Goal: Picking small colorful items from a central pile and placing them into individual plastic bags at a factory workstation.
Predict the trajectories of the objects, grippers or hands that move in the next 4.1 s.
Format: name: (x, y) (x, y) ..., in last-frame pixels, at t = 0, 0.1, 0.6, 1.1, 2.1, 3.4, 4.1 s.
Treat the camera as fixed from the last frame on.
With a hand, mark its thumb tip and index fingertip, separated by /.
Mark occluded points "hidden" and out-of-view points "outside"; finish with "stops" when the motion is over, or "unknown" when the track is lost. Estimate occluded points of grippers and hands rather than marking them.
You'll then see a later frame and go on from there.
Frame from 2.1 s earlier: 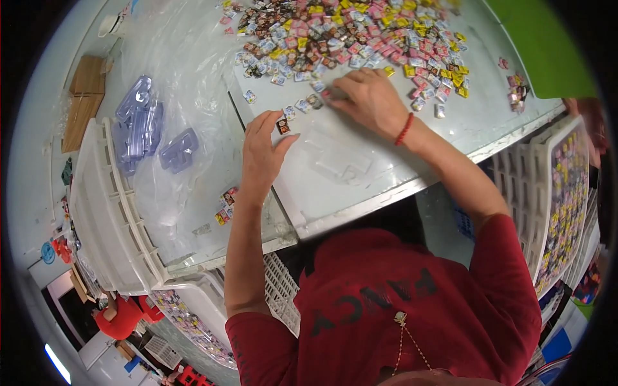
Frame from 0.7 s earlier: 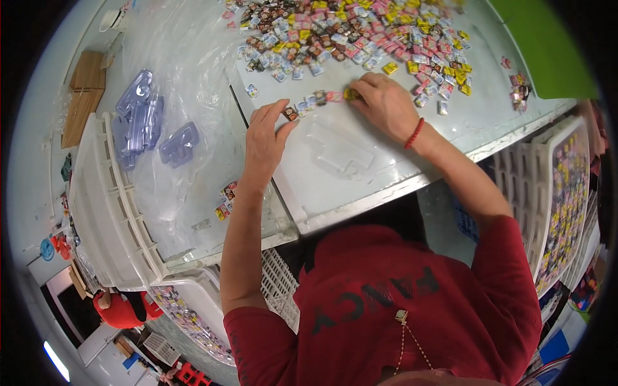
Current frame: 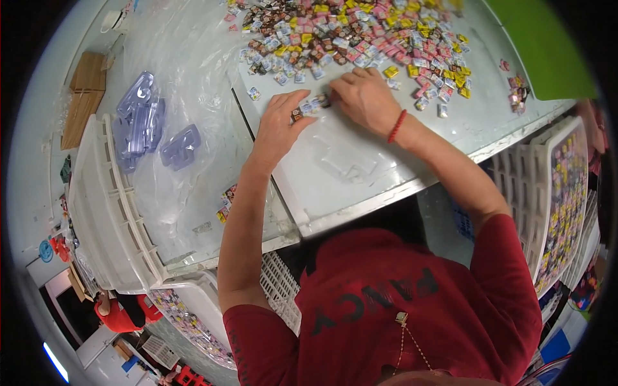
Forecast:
clear plastic blister tray: (345, 160) (345, 160) (345, 160) (345, 160) (345, 164) (325, 151) (325, 151)
yellow packet: (354, 95) (354, 95) (355, 94) (354, 81) (343, 87) (342, 92) hidden
left hand: (312, 120)/(307, 92) (311, 120)/(305, 93) (304, 125)/(295, 99) (297, 128)/(282, 105) (362, 188)/(347, 155) (302, 120)/(294, 101) (307, 115)/(303, 100)
right hand: (338, 102)/(334, 89) (336, 99)/(333, 87) (357, 103)/(355, 86) (353, 87)/(354, 75) (357, 164)/(352, 146) (343, 100)/(331, 78) (327, 103)/(319, 89)

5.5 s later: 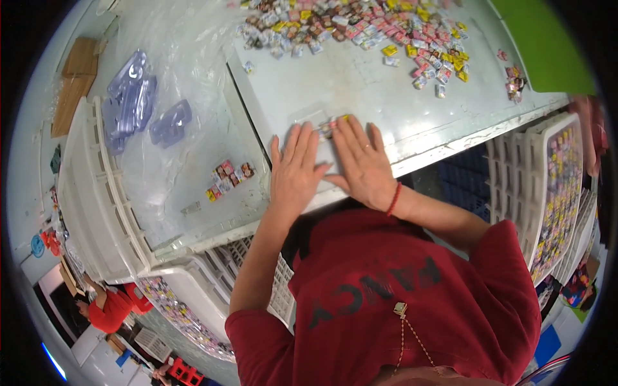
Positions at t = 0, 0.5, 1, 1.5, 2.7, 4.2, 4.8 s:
left hand: (323, 165)/(315, 136) (336, 160)/(338, 125) (339, 162)/(340, 129) (339, 161)/(337, 125) (316, 158)/(285, 125) (340, 138)/(329, 119) (339, 138)/(325, 117)
right hand: (330, 177)/(337, 128) (351, 159)/(347, 126) (352, 7)/outside (362, 22)/(362, 13) (376, 110)/(368, 96) (359, 115)/(360, 105) (342, 124)/(334, 108)

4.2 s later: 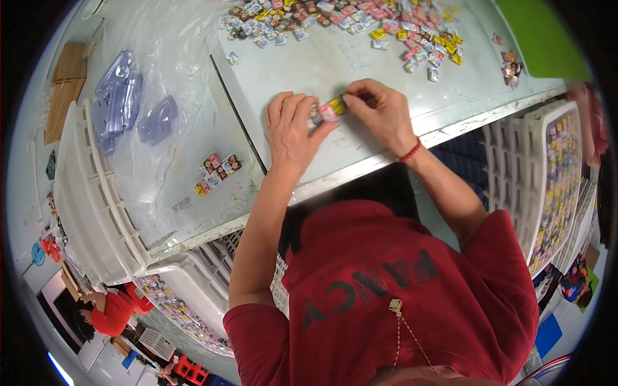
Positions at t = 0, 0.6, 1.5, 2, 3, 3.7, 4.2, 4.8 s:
brown packet: hidden hidden hidden (373, 78) (373, 78) (373, 78) (380, 76) (343, 102)
left hand: (330, 125)/(318, 105) (329, 124)/(313, 103) (326, 125)/(311, 99) (331, 118)/(314, 100) (324, 133)/(319, 109) (322, 132)/(317, 106) (333, 131)/(329, 101) (331, 127)/(331, 110)
right hand: (349, 100)/(350, 89) (331, 110)/(322, 93) (329, 115)/(330, 106) (341, 120)/(328, 87) (334, 118)/(328, 109) (327, 112)/(337, 112) (369, 79)/(374, 67) (343, 103)/(347, 94)

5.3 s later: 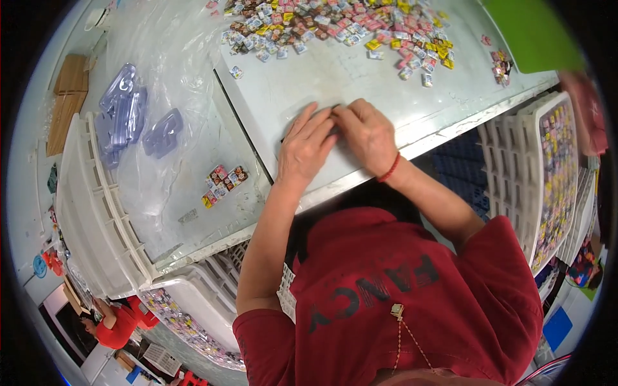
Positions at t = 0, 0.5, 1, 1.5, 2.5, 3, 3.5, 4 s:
dark patterned packet: hidden hidden hidden (302, 73) (299, 62) (297, 57) (301, 57) (302, 56)
brown packet: hidden hidden hidden (299, 58) (303, 61) (317, 54) (318, 53) hidden
left hand: (331, 138)/(331, 121) (333, 140)/(330, 121) (276, 60)/(270, 44) (269, 83)/(265, 69) (305, 89)/(298, 68) (317, 79)/(311, 68) (302, 70)/(293, 53) (305, 62)/(301, 52)
right hand: (341, 121)/(339, 111) (343, 129)/(343, 103) (300, 45)/(292, 30) (330, 56)/(322, 33) (317, 57)/(306, 46) (332, 55)/(325, 44) (323, 58)/(316, 45) (330, 58)/(318, 49)

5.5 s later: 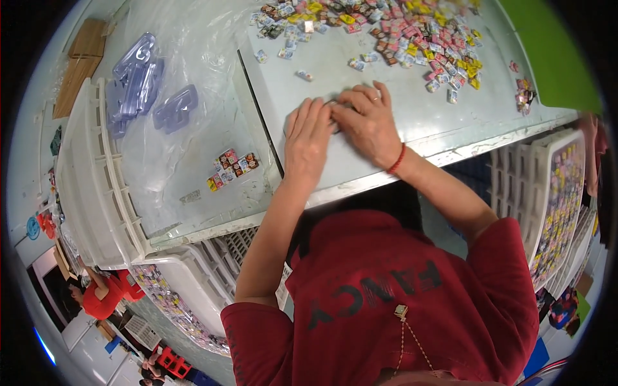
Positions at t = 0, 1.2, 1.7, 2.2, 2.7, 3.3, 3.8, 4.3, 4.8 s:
clear plastic blister tray: (336, 118) (336, 118) (329, 122) (330, 122) (323, 125) (321, 125) (326, 122) (332, 119) (338, 117)
left hand: (330, 129)/(325, 108) (333, 133)/(328, 115) (307, 152)/(281, 125) (296, 141)/(290, 129) (300, 138)/(293, 128) (311, 143)/(304, 128) (337, 151)/(327, 129) (336, 152)/(326, 133) (321, 147)/(310, 126)
right hand: (339, 120)/(333, 107) (360, 119)/(354, 106) (348, 152)/(344, 109) (362, 110)/(368, 92) (330, 117)/(321, 104) (333, 116)/(324, 111) (334, 119)/(324, 110) (334, 123)/(325, 116) (374, 96)/(369, 80)

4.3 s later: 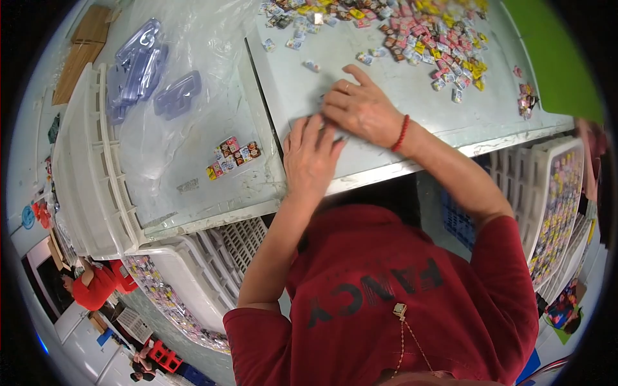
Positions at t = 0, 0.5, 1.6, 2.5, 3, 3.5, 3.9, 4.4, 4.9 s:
clear plastic blister tray: (337, 112) (343, 110) (236, 154) stops
pink packet: hidden (352, 111) (246, 154) (242, 157) stops
yellow packet: hidden (361, 107) (256, 149) (252, 152) stops
brown packet: hidden (371, 105) (263, 145) stops
pale blue packet: hidden (325, 101) (224, 148) stops
dark patterned packet: hidden (336, 98) (232, 144) stops
brown packet: hidden (345, 94) (240, 140) stops
stack of blue-tinted blister covers: (177, 95) (177, 95) (177, 95) (176, 99) (160, 111) (163, 106) (178, 101) (176, 103) (166, 107)
left hand: (339, 145)/(331, 126) (324, 139)/(315, 117) (209, 169)/(203, 159) (198, 105)/(191, 106) (161, 114)/(160, 115) (181, 115)/(178, 119) (183, 121)/(182, 121) (177, 122)/(177, 119) (168, 123)/(169, 122)
right hand: (339, 116)/(331, 108) (380, 91)/(377, 75) (270, 141)/(266, 129) (301, 139)/(294, 132) (302, 143)/(296, 135) (298, 147)/(292, 140) (302, 143)/(297, 136) (301, 144)/(296, 137) (299, 148)/(293, 142)

